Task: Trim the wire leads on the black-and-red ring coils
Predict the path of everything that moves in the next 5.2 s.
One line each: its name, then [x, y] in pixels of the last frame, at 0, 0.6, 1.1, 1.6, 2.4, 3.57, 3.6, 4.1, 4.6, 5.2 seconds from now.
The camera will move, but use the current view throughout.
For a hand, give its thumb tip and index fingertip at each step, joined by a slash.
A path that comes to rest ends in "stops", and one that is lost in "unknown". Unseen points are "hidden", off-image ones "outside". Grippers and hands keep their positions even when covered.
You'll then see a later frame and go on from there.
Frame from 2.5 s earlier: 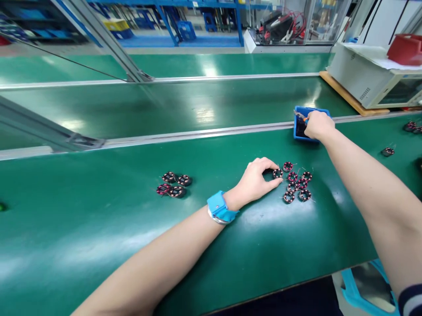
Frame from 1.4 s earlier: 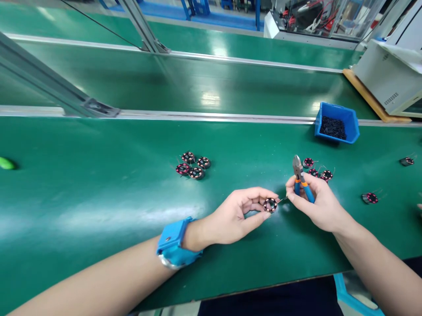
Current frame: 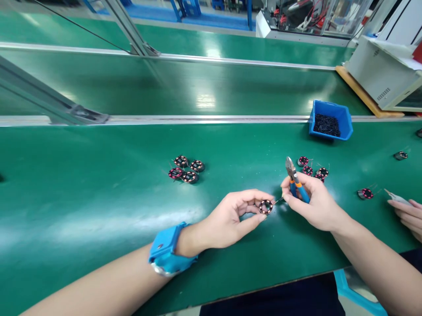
blue-and-orange cutting pliers: [295, 181] [292, 183] [286, 198] [290, 201] [288, 188] [272, 172] [274, 171] [280, 158] [285, 158] [287, 184]
black-and-red ring coil: [266, 207] [266, 208] [267, 209] [267, 209] [251, 188] [252, 195] [253, 195] [260, 204] [259, 202] [256, 201]
left hand: [267, 218]/[274, 202] [267, 219]/[275, 203] [270, 222]/[273, 204] [270, 222]/[268, 207] [263, 194]/[252, 186] [265, 202]/[252, 190] [265, 202]/[252, 190] [269, 215]/[256, 199] [270, 215]/[258, 196] [269, 213]/[262, 199]
right hand: [284, 198]/[284, 193] [283, 202]/[281, 197] [278, 203]/[276, 202] [277, 204]/[274, 205] [276, 203]/[275, 198] [255, 187]/[262, 180] [257, 185]/[264, 179] [257, 178]/[268, 171] [263, 176]/[271, 168] [278, 196]/[275, 191]

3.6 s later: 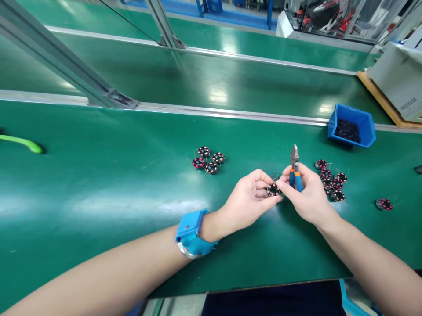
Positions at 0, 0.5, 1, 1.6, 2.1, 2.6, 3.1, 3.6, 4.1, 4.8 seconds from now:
blue-and-orange cutting pliers: [295, 169] [303, 157] [309, 158] [307, 184] [294, 183] [254, 200] [335, 171] [302, 163] stops
black-and-red ring coil: [273, 190] [278, 200] [278, 198] [276, 197] [227, 170] stops
black-and-red ring coil: [320, 164] [320, 164] [320, 164] [320, 164] [320, 164] [320, 164] [306, 156] [273, 181] [275, 186] [276, 187]
left hand: [284, 199]/[271, 186] [287, 212]/[274, 195] [288, 212]/[276, 192] [288, 210]/[280, 195] [236, 171]/[231, 159] [297, 159]/[303, 149] [311, 166]/[309, 160] [280, 190]/[278, 177] [286, 199]/[279, 184] [286, 200]/[280, 185]
right hand: [278, 181]/[284, 176] [280, 174]/[289, 169] [286, 173]/[293, 166] [299, 194]/[293, 190] [290, 193]/[284, 186] [267, 191]/[264, 194] [319, 190]/[317, 178] [288, 169]/[290, 161] [285, 172]/[289, 164] [283, 175]/[287, 167]

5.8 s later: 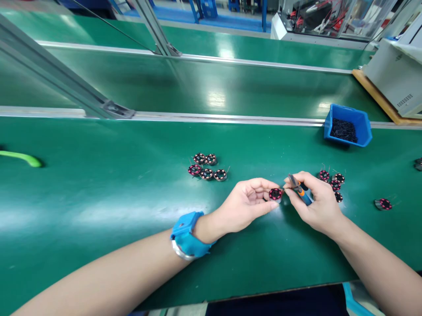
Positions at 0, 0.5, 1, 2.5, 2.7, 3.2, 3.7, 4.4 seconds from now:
blue-and-orange cutting pliers: [299, 190] [300, 191] [299, 191] [304, 183] [299, 186] [294, 187] [293, 189] [296, 185]
black-and-red ring coil: [276, 194] [274, 191] [275, 192] [276, 187] [275, 189] [274, 186] [274, 191] [275, 191]
left hand: [281, 209]/[280, 192] [279, 205]/[279, 188] [279, 205]/[278, 189] [280, 198]/[278, 184] [280, 197]/[279, 183] [277, 195]/[278, 174] [272, 183]/[267, 188] [268, 187]/[262, 167]
right hand: [290, 191]/[287, 189] [290, 191]/[285, 189] [289, 192]/[285, 188] [288, 191]/[286, 181] [283, 193]/[284, 184] [275, 197]/[280, 179] [276, 200]/[278, 178] [275, 201]/[281, 177]

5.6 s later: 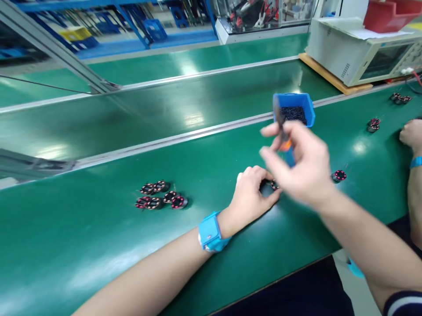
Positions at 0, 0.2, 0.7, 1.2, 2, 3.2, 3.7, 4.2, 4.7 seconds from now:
blue-and-orange cutting pliers: [284, 140] [298, 99] [286, 106] [293, 101] [253, 175] [249, 200] [247, 205] [247, 207] [249, 180]
black-and-red ring coil: [270, 185] [258, 187] [223, 198] [221, 200] [229, 214] [224, 215] [227, 218] [227, 218] [214, 203]
left hand: [277, 188]/[274, 182] [264, 194]/[255, 189] [234, 204]/[225, 196] [230, 209]/[218, 200] [224, 223]/[236, 206] [219, 220]/[230, 209] [222, 226]/[230, 214] [224, 226]/[229, 215] [226, 211]/[218, 199]
right hand: [268, 149]/[264, 132] [303, 116]/[298, 105] [293, 117]/[291, 109] [292, 113]/[293, 110] [236, 186]/[238, 181] [242, 201]/[232, 201] [240, 207]/[227, 207] [242, 210]/[221, 209] [239, 193]/[240, 186]

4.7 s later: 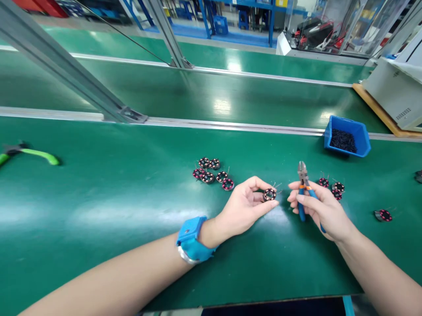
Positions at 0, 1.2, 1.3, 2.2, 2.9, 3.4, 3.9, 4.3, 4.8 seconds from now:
blue-and-orange cutting pliers: [305, 186] [300, 180] [297, 189] [299, 184] [305, 198] [300, 211] [299, 212] [299, 213] [305, 212]
black-and-red ring coil: [269, 195] [281, 219] [282, 218] [282, 220] [273, 209] [269, 207] [269, 209] [269, 209] [271, 215]
left hand: [281, 206]/[271, 193] [290, 234]/[279, 176] [289, 232]/[276, 174] [291, 235]/[278, 179] [287, 224]/[281, 201] [284, 224]/[280, 203] [284, 224]/[281, 205] [284, 224]/[281, 205] [282, 236]/[281, 210]
right hand: [295, 194]/[291, 188] [282, 202]/[288, 189] [281, 210]/[286, 196] [282, 209]/[288, 193] [298, 211]/[291, 203] [297, 225]/[293, 225] [296, 225]/[292, 227] [297, 225]/[291, 227] [303, 224]/[301, 231]

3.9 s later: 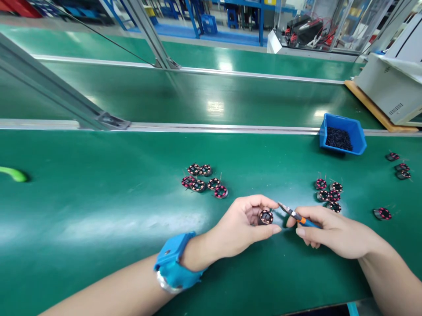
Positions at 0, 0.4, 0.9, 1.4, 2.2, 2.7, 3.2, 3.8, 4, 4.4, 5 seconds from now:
blue-and-orange cutting pliers: [298, 218] [298, 218] [305, 217] [303, 223] [301, 221] [304, 219] [302, 220] [302, 220] [302, 220] [302, 220] [303, 209]
black-and-red ring coil: [266, 217] [266, 217] [268, 223] [269, 226] [270, 225] [272, 228] [274, 228] [274, 227] [274, 227] [273, 226] [273, 218]
left hand: [282, 232]/[278, 211] [282, 233]/[279, 211] [281, 246]/[278, 217] [284, 249]/[283, 223] [282, 246]/[282, 221] [280, 255]/[279, 224] [280, 251]/[282, 220] [280, 250]/[282, 219] [281, 249]/[283, 220] [281, 249]/[283, 220] [283, 240]/[282, 213]
right hand: [296, 232]/[292, 234] [297, 232]/[290, 234] [303, 230]/[301, 237] [302, 235]/[299, 237] [301, 233]/[292, 233] [301, 232]/[306, 240] [302, 233]/[302, 240] [301, 233]/[298, 237] [302, 233]/[300, 238] [301, 233]/[300, 239] [300, 222]/[299, 229]

